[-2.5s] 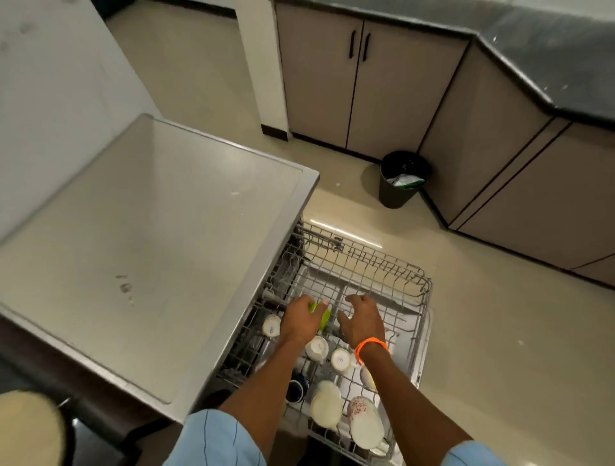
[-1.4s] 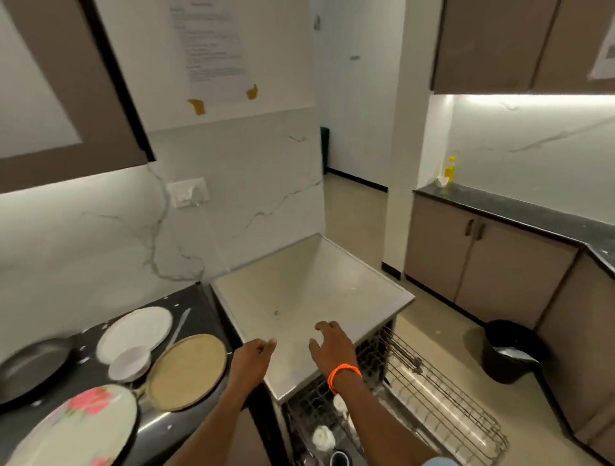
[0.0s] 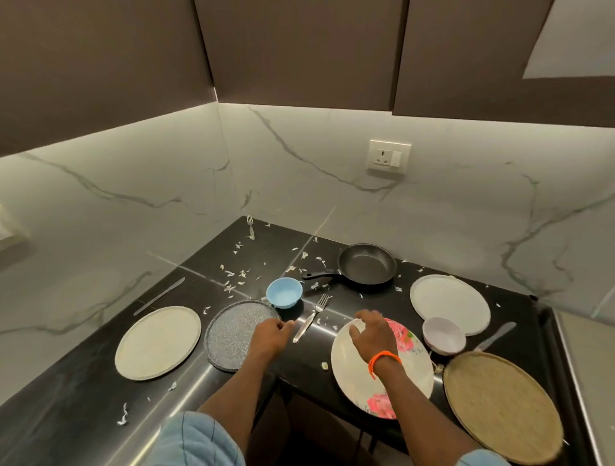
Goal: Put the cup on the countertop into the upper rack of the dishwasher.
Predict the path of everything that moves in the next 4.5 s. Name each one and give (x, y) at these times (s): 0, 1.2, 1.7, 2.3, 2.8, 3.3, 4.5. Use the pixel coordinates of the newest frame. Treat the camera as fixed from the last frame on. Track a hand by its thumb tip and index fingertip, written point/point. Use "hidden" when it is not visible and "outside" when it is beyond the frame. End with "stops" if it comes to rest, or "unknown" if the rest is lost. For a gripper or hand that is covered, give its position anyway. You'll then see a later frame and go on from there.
light blue bowl: (284, 292) (290, 279) (330, 275) (341, 300) (366, 292) (431, 351) outside
small white bowl: (444, 335) (444, 335) (433, 326) (441, 327) (484, 344) (564, 434) outside
left hand: (291, 320)/(285, 336) (277, 290)/(278, 296) (313, 285)/(317, 293) (326, 303)/(332, 302) (355, 286)/(365, 292) (407, 317)/(438, 335) outside
right hand: (352, 326)/(355, 315) (413, 301)/(422, 294) (433, 321)/(447, 326) (439, 341)/(444, 340) (467, 356)/(482, 351) (612, 463)/(562, 428) unknown

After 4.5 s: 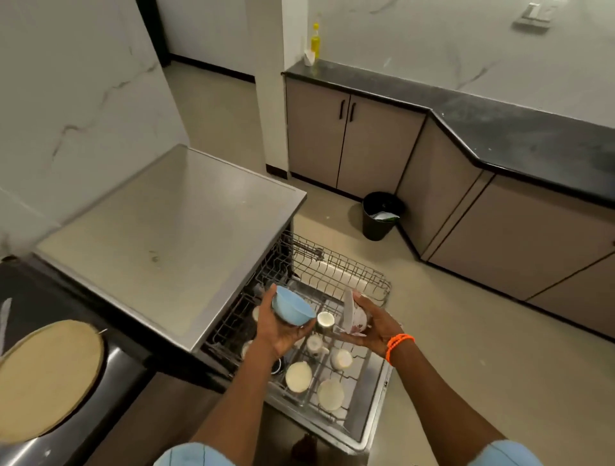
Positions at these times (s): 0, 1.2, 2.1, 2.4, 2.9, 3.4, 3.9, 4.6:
light blue bowl: (292, 306) (340, 288) (326, 280) stops
small white bowl: (354, 313) (389, 263) (352, 291) (353, 297) (357, 306) (265, 252) stops
upper dishwasher rack: (307, 322) (307, 322) (307, 322) (307, 322) (307, 322) (307, 322) (307, 322) (310, 307)
left hand: (279, 283)/(296, 299) (357, 252)/(341, 272) (344, 272)/(317, 274) (340, 273)/(314, 273) (338, 282)/(315, 280) (349, 310)/(348, 313) (370, 342)/(377, 347) (370, 346)/(371, 348)
right hand: (350, 295)/(348, 301) (397, 249)/(396, 256) (354, 297)/(349, 276) (358, 305)/(350, 284) (360, 308)/(350, 288) (366, 314)/(361, 305) (380, 330)/(385, 338) (374, 327)/(376, 336)

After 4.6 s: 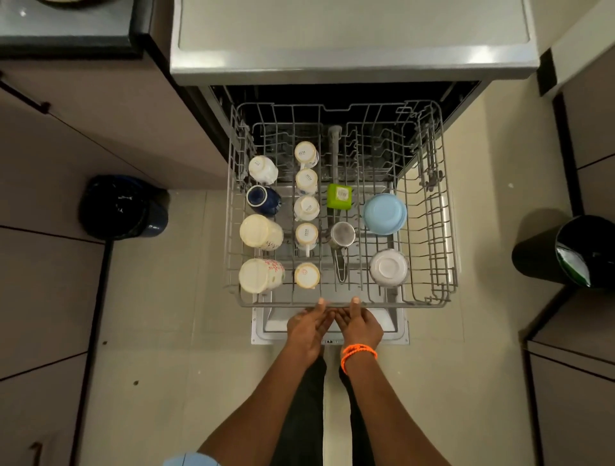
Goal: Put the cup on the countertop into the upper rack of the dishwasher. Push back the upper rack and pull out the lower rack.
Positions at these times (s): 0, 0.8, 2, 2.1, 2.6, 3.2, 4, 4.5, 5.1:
upper dishwasher rack: (339, 207) (340, 139) (338, 105) stops
lower dishwasher rack: hidden hidden (332, 138) (332, 138) (330, 149) (330, 161) (330, 205) (333, 237) (333, 251)
left hand: (324, 303)/(327, 306) (326, 223)/(327, 224) (326, 117)/(323, 120) (328, 126)/(324, 124) (319, 170)/(322, 138) (324, 205)/(321, 185) (328, 282)/(322, 257) (333, 317)/(322, 292) (322, 300)/(311, 275)
right hand: (353, 301)/(344, 307) (350, 217)/(345, 222) (347, 105)/(350, 110) (348, 112)/(349, 121) (335, 175)/(338, 145) (332, 204)/(335, 182) (334, 274)/(336, 254) (336, 305)/(335, 288) (333, 301)/(335, 277)

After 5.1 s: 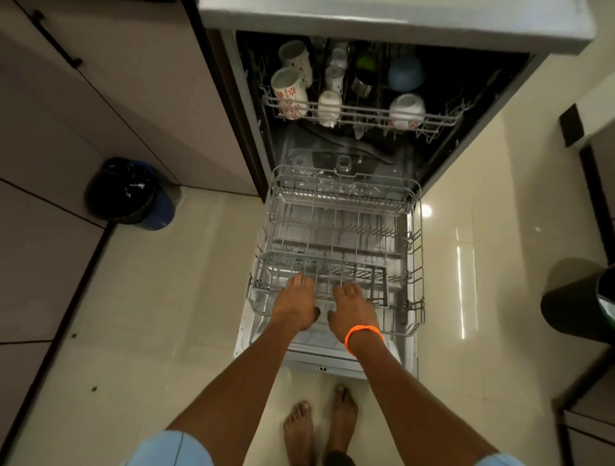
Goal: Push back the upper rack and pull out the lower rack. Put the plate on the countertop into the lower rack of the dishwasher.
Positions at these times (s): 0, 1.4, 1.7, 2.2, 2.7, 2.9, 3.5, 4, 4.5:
right hand: (331, 310)/(337, 282) outside outside outside outside outside outside outside outside

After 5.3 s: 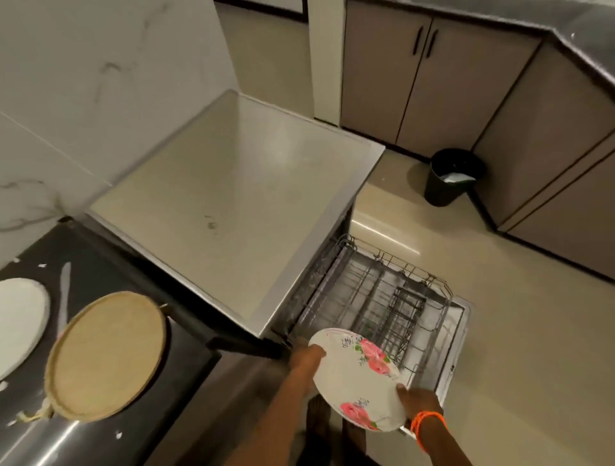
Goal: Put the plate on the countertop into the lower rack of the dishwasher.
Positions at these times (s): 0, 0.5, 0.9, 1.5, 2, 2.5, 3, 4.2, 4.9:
white plate with pink flowers: (358, 379) (323, 350) (315, 339) (320, 334) (320, 335) (322, 342) stops
tan speckled plate: (106, 356) (106, 356) (106, 356) (106, 356) (106, 356) (106, 356) (106, 356) (117, 356) (91, 351)
left hand: (327, 358)/(326, 357) (302, 340)/(301, 341) (298, 325)/(298, 331) (306, 325)/(304, 326) (308, 324)/(306, 329) (319, 327)/(320, 334) (255, 345)/(263, 355) (81, 390)/(70, 405) (22, 388)/(53, 383)
right hand: (399, 386)/(397, 406) (343, 373)/(343, 374) (333, 355)/(333, 354) (339, 342)/(333, 349) (348, 336)/(349, 358) (345, 325)/(344, 343) (276, 327)/(283, 350) (147, 335)/(172, 331) (113, 339)/(129, 329)

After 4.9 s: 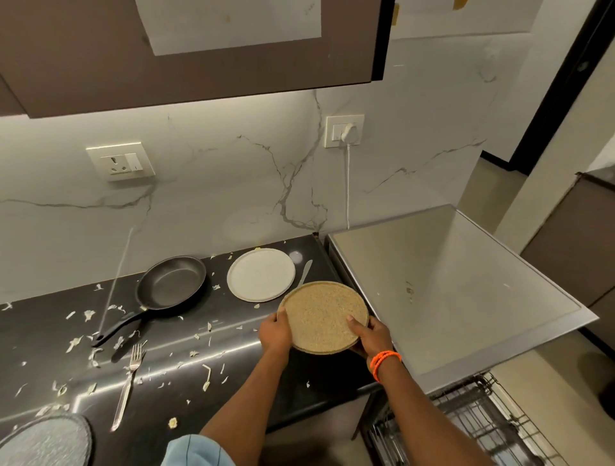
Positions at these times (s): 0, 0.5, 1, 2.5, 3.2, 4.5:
tan speckled plate: (323, 317) (392, 365) (520, 442) (444, 435) (446, 435) outside
left hand: (281, 311)/(288, 320) (364, 317)/(363, 335) (503, 384)/(491, 391) (426, 416)/(422, 414) (427, 423)/(425, 415) (472, 400)/(475, 405)
right hand: (347, 320)/(351, 320) (433, 358)/(431, 362) (581, 462)/(571, 465) outside outside/(452, 465) (501, 396)/(499, 402)

